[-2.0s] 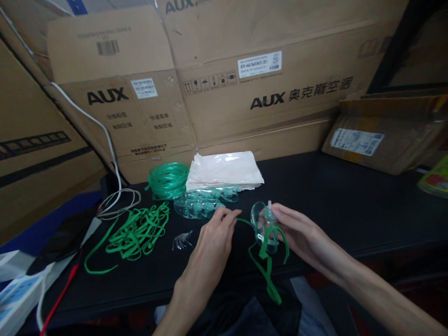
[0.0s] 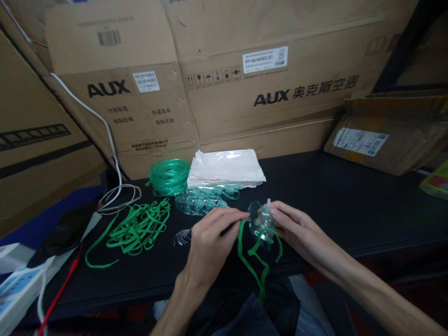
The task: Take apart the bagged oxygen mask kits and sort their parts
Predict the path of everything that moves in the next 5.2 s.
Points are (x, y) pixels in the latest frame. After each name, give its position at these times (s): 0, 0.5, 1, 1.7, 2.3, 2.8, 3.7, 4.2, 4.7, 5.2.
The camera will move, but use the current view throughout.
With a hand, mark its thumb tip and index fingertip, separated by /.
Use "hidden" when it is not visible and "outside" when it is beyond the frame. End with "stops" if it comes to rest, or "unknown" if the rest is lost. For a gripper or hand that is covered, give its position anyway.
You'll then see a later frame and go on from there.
clear oxygen mask: (262, 221) (263, 184) (263, 216) (253, 230) (251, 230) (251, 232) (251, 238) (252, 237) (250, 235) (246, 228)
green elastic strap: (256, 257) (249, 214) (260, 241) (239, 246) (239, 230) (241, 228) (253, 231) (257, 231) (253, 229) (249, 247)
left hand: (241, 220)/(251, 219) (239, 191)/(253, 185) (247, 213)/(252, 199) (246, 220)/(253, 216) (254, 228)/(255, 220) (250, 230)/(253, 225) (253, 230)/(258, 228) (246, 228)/(251, 227) (251, 230)/(252, 227) (240, 215)/(246, 213)
right hand: (269, 209)/(262, 218) (275, 175)/(263, 177) (274, 217)/(266, 210) (256, 220)/(255, 220) (258, 219)/(254, 225) (262, 225)/(254, 228) (269, 228)/(262, 230) (290, 235)/(282, 237) (280, 223)/(275, 226) (264, 232)/(258, 221)

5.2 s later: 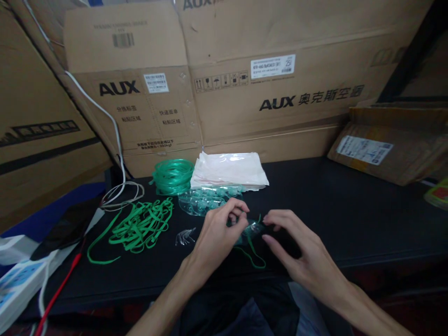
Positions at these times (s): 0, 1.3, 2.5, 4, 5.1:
clear oxygen mask: (249, 231) (264, 212) (277, 201) (278, 203) (279, 204)
green elastic strap: (252, 250) (258, 249) (265, 218) (276, 214) (275, 216)
left hand: (243, 217)/(249, 216) (245, 196)/(254, 212) (259, 214)/(261, 216) (189, 173)/(186, 173) unknown
right hand: (268, 236)/(262, 224) (259, 222)/(259, 203) (271, 204)/(261, 200) (274, 195)/(267, 196) (275, 195)/(267, 197)

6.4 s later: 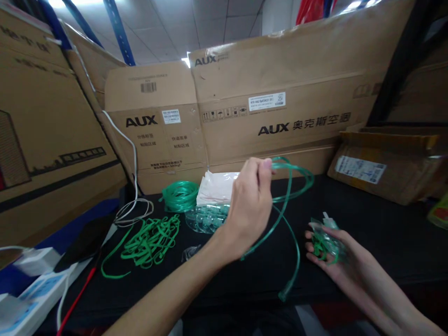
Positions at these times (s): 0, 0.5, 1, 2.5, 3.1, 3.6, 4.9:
clear oxygen mask: (327, 238) (335, 242) (329, 244) (293, 256) (284, 252) (278, 245) (281, 255)
green elastic strap: (321, 247) (331, 258) (324, 261) (296, 275) (290, 273) (293, 263) (303, 284)
coiled green oxygen tube: (286, 185) (279, 255) (282, 259) (264, 252) (264, 253) (265, 252) (264, 260)
left hand: (270, 166)/(275, 180) (300, 296)/(301, 286) (233, 269)/(253, 270) (252, 274)/(276, 279) (244, 266)/(267, 271) (259, 272)/(269, 272) (256, 253)/(260, 249)
right hand: (319, 227)/(314, 226) (323, 241)/(316, 231) (313, 237)/(310, 232) (289, 261)/(276, 251) (278, 257)/(269, 251) (276, 241)/(273, 244) (270, 253)/(267, 255)

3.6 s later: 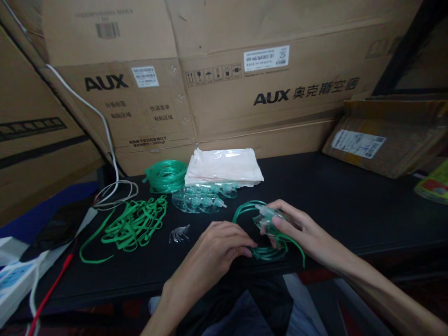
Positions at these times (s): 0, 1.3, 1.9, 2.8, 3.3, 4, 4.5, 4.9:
clear oxygen mask: (270, 222) (273, 232) (272, 231) (272, 231) (275, 232) (268, 212) (274, 204) (283, 197)
green elastic strap: (286, 240) (295, 259) (293, 262) (292, 259) (296, 264) (282, 211) (265, 198) (270, 195)
coiled green oxygen tube: (256, 230) (255, 238) (255, 238) (257, 238) (258, 237) (246, 237) (246, 224) (258, 214)
left hand: (249, 249)/(259, 248) (246, 231)/(251, 227) (247, 233)/(250, 231) (247, 230)/(251, 235) (252, 235)/(252, 240) (263, 271)/(260, 263) (272, 244)/(273, 241) (287, 238)/(278, 228)
right hand: (268, 219)/(265, 221) (261, 231)/(258, 232) (260, 232)/(258, 235) (261, 231)/(259, 235) (261, 235)/(259, 233) (266, 218)/(266, 195) (276, 204)/(265, 200) (274, 204)/(267, 205)

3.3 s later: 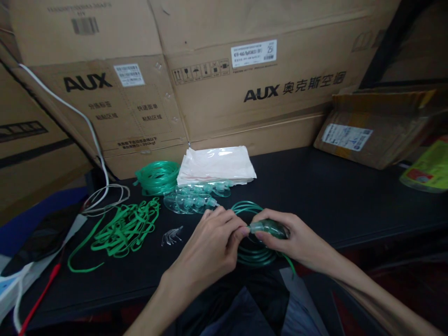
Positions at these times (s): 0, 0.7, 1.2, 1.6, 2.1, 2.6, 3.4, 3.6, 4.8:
clear oxygen mask: (267, 229) (260, 209) (265, 201) (274, 194) (244, 153) (242, 159) (242, 165) (240, 166) (259, 152)
green elastic strap: (288, 259) (274, 208) (256, 196) (261, 192) (234, 157) (230, 162) (234, 168) (232, 169) (248, 155)
coiled green oxygen tube: (251, 235) (239, 236) (239, 222) (250, 212) (244, 189) (242, 197) (245, 199) (246, 201) (256, 181)
left hand: (244, 233)/(245, 239) (257, 269)/(253, 260) (265, 241)/(266, 238) (279, 235)/(270, 225) (190, 154)/(194, 159) (234, 187)/(224, 150) (232, 181)/(240, 168) (234, 180)/(238, 164) (191, 168)/(195, 172)
right hand: (253, 233)/(252, 231) (257, 215)/(258, 192) (267, 201)/(257, 198) (265, 201)/(259, 202) (245, 159)/(241, 172) (243, 167)/(236, 178) (245, 160)/(233, 164) (242, 165)/(233, 162) (259, 150)/(249, 150)

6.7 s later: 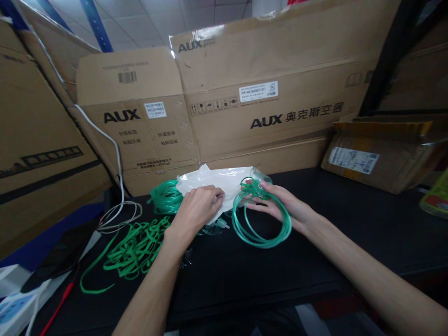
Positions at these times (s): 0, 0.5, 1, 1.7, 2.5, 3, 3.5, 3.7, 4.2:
clear oxygen mask: (258, 184) (246, 197) (246, 199) (244, 190) (239, 188) (237, 187) (240, 186) (237, 184) (229, 186)
green elastic strap: (249, 187) (236, 200) (241, 203) (238, 189) (230, 184) (229, 183) (229, 182) (226, 180) (219, 181)
coiled green oxygen tube: (262, 219) (248, 233) (247, 233) (247, 228) (245, 228) (244, 227) (245, 220) (247, 217) (240, 217)
white and clear plastic bag: (216, 189) (220, 179) (226, 169) (219, 160) (216, 165) (222, 165) (236, 164) (229, 159) (222, 164)
left hand: (218, 199)/(224, 198) (228, 189)/(229, 189) (240, 196)/(244, 190) (242, 204)/(253, 187) (242, 194)/(244, 183) (240, 196)/(247, 186) (244, 205)/(254, 190) (235, 200)/(246, 183) (234, 197)/(239, 182)
right hand: (260, 183)/(247, 183) (243, 199)/(234, 195) (246, 193)/(242, 190) (251, 191)/(247, 187) (245, 196)/(239, 187) (245, 195)/(240, 188) (249, 192)/(247, 186) (254, 193)/(248, 186) (247, 200)/(242, 191)

